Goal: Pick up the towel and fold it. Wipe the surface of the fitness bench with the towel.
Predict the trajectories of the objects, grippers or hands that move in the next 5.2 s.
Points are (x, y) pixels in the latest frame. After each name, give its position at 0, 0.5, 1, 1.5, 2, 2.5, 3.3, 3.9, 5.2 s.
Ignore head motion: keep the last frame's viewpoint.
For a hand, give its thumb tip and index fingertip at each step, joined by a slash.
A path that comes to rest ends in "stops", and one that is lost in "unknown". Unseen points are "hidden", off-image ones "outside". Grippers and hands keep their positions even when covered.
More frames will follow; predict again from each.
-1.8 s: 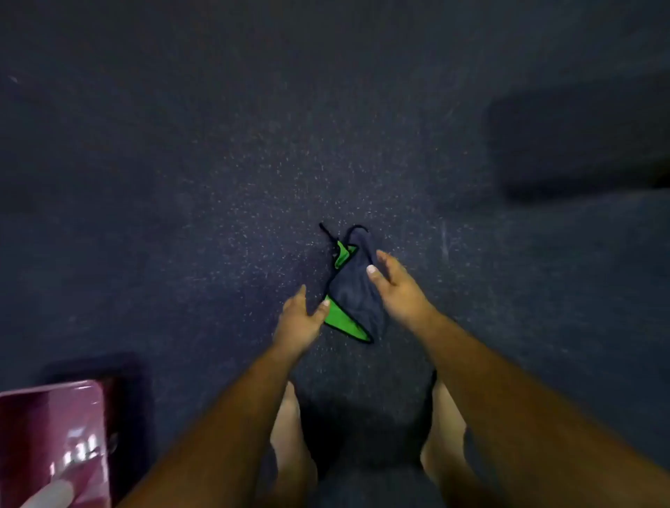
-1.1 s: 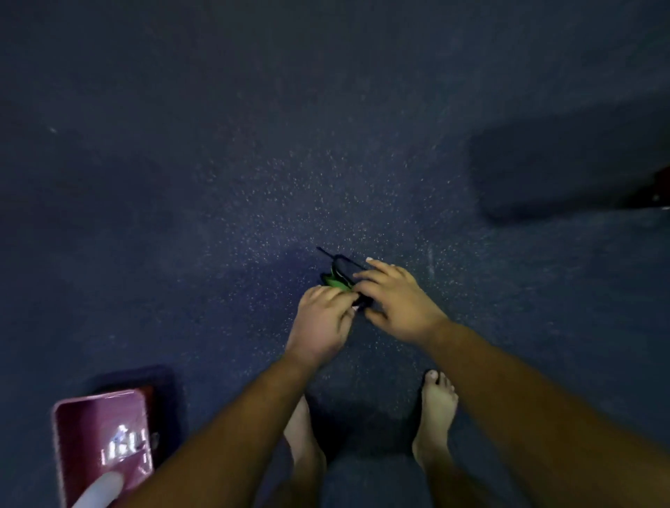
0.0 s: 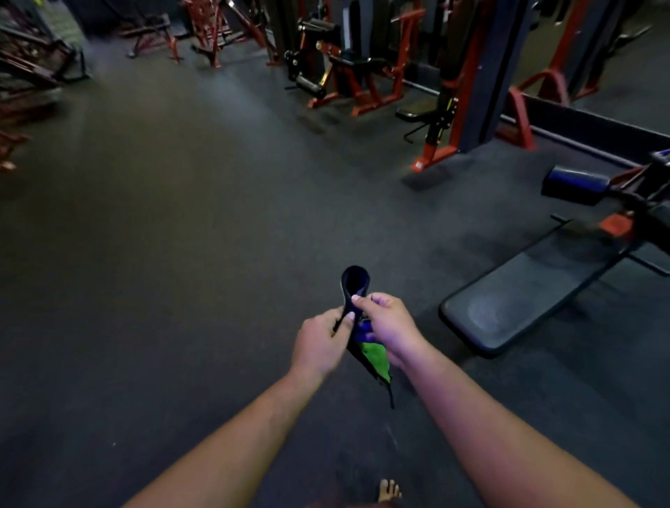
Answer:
green and gray towel: (364, 337) (384, 261) (423, 144) (433, 188) (472, 176) (489, 213) (495, 313) (495, 325) (487, 323)
left hand: (351, 311)/(354, 312) (385, 213)/(394, 212) (411, 175)/(414, 174) (442, 166)/(445, 169) (464, 170)/(488, 151) (498, 202)/(504, 202) (494, 296)/(513, 305) (493, 301)/(516, 311) (493, 302)/(517, 311)
right hand: (353, 298)/(359, 309) (398, 225)/(404, 200) (434, 109)/(455, 102) (454, 172)/(456, 174) (477, 182)/(504, 172) (510, 216)/(508, 221) (501, 300)/(517, 320) (512, 326)/(527, 339) (486, 319)/(499, 333)

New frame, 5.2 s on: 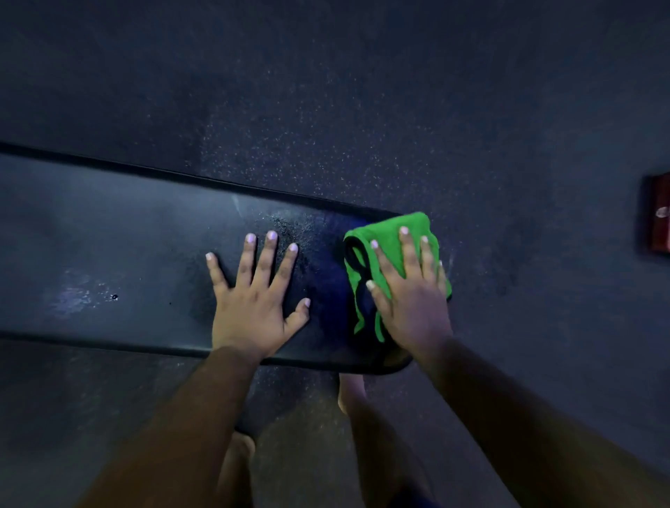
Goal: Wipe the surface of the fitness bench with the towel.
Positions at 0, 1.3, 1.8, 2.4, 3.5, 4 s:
green and gray towel: (396, 274) (272, 226) (218, 230) (211, 262) (338, 327) (404, 285)
left hand: (304, 297)/(288, 246) (224, 308)/(169, 272) (217, 323)/(160, 295) (192, 341)/(130, 318) (271, 359)/(247, 310) (312, 344)/(294, 294)
right hand: (372, 282)/(379, 243) (236, 241)/(219, 195) (190, 255)/(153, 216) (186, 302)/(156, 265) (308, 368)/(289, 328) (380, 297)/(385, 257)

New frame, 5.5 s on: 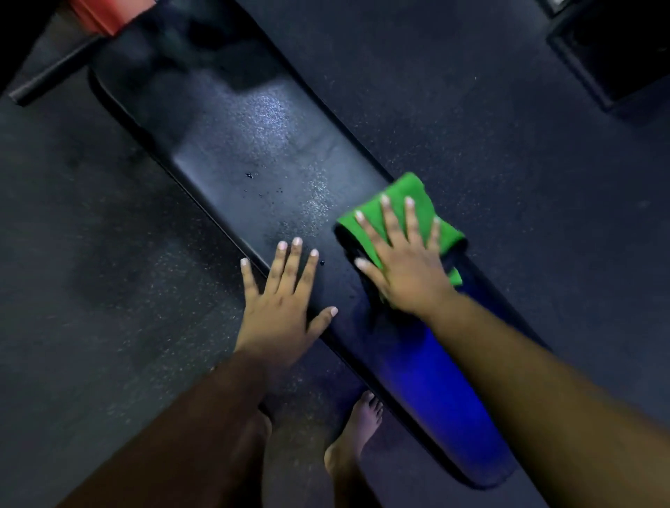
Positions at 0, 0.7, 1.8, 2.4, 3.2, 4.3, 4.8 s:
green and gray towel: (401, 236) (336, 236) (314, 157) (324, 142) (210, 47) (167, 88) (228, 84)
left hand: (333, 308)/(310, 253) (281, 294)/(250, 239) (264, 221)/(229, 172) (244, 181)/(202, 137) (190, 154)/(119, 112) (155, 191)/(87, 151) (198, 173)/(145, 129)
right hand: (358, 256)/(363, 212) (294, 259)/(298, 217) (283, 172)/(285, 133) (298, 160)/(299, 126) (183, 58)/(160, 11) (135, 115)/(120, 81) (204, 93)/(175, 39)

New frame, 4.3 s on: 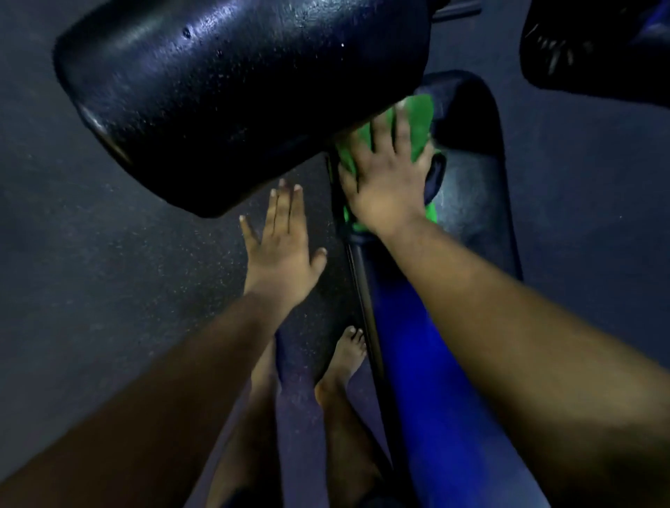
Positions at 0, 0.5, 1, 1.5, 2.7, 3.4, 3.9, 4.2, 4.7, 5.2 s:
green and gray towel: (389, 162) (446, 190) (464, 134) (403, 134) (470, 204) (420, 176) (403, 215) (411, 338) (505, 305) (525, 391)
left hand: (323, 247)/(290, 187) (376, 263)/(355, 200) (382, 269)/(351, 187) (381, 271)/(314, 174) (385, 273)/(352, 167) (379, 275)/(335, 174) (371, 307)/(327, 206) (382, 353)/(350, 237) (420, 349)/(399, 270) (429, 420)/(412, 342)
right hand: (347, 173)/(350, 131) (417, 181)/(427, 127) (434, 115)/(461, 84) (343, 166)/(337, 145) (436, 216)/(446, 179) (374, 177)/(377, 135) (363, 232)/(359, 187) (380, 363)/(370, 320) (481, 305)/(499, 269) (494, 394)/(511, 359)

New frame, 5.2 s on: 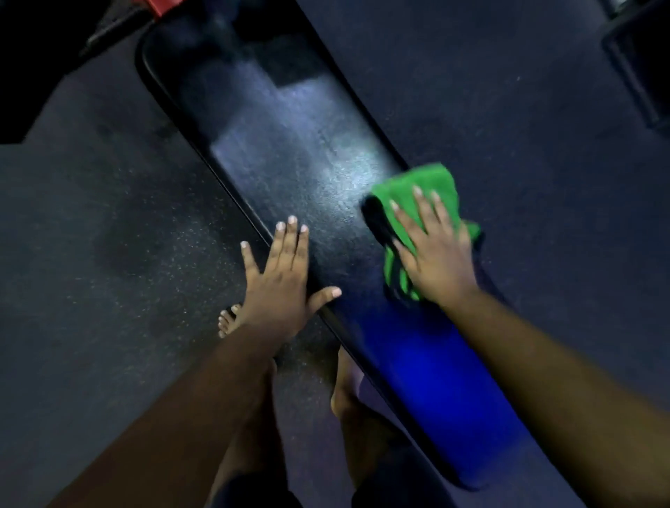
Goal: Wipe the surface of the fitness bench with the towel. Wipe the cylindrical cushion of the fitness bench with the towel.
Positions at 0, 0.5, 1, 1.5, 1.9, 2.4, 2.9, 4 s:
green and gray towel: (421, 225) (398, 290) (419, 365) (433, 390) (528, 385) (516, 481) outside hidden
left hand: (340, 284)/(300, 226) (372, 326)/(328, 267) (399, 367)/(357, 296) (405, 417)/(370, 337) (468, 440)/(441, 364) outside/(463, 423) outside unknown
right hand: (397, 241)/(400, 204) (371, 324)/(364, 284) (389, 391)/(389, 352) (403, 418)/(404, 381) (498, 364)/(522, 338) (514, 497)/(518, 448) unknown

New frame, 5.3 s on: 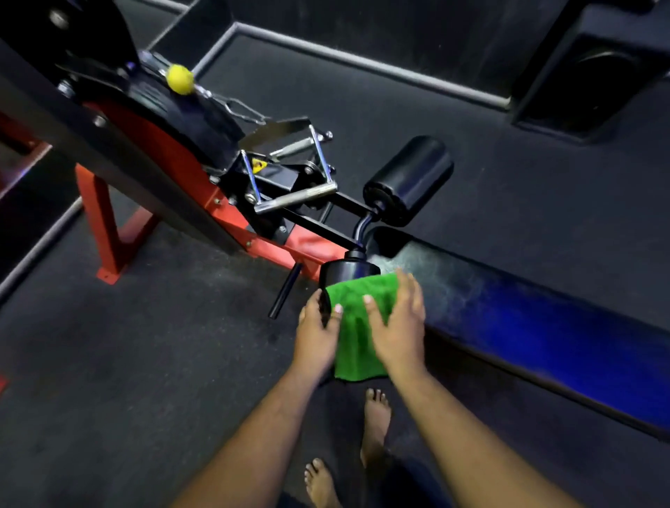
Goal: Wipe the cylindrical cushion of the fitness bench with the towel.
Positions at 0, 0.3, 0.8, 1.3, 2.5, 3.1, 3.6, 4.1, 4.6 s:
green and gray towel: (363, 325) (358, 328) (353, 333) (352, 335) (361, 284) (354, 290) (360, 293) (397, 280) (412, 174)
left hand: (341, 307)/(322, 294) (321, 314)/(317, 305) (310, 311)/(311, 314) (313, 303)/(305, 298) (328, 311)/(308, 296) (300, 314)/(288, 304) (323, 320)/(313, 300) (357, 276)/(341, 247) (406, 202)/(379, 165)
right hand: (367, 296)/(397, 273) (332, 337)/(353, 303) (321, 355)/(323, 324) (327, 352)/(330, 318) (340, 260)/(357, 237) (311, 308)/(318, 292) (355, 271)/(373, 252) (416, 251)/(411, 259) (388, 166)/(390, 158)

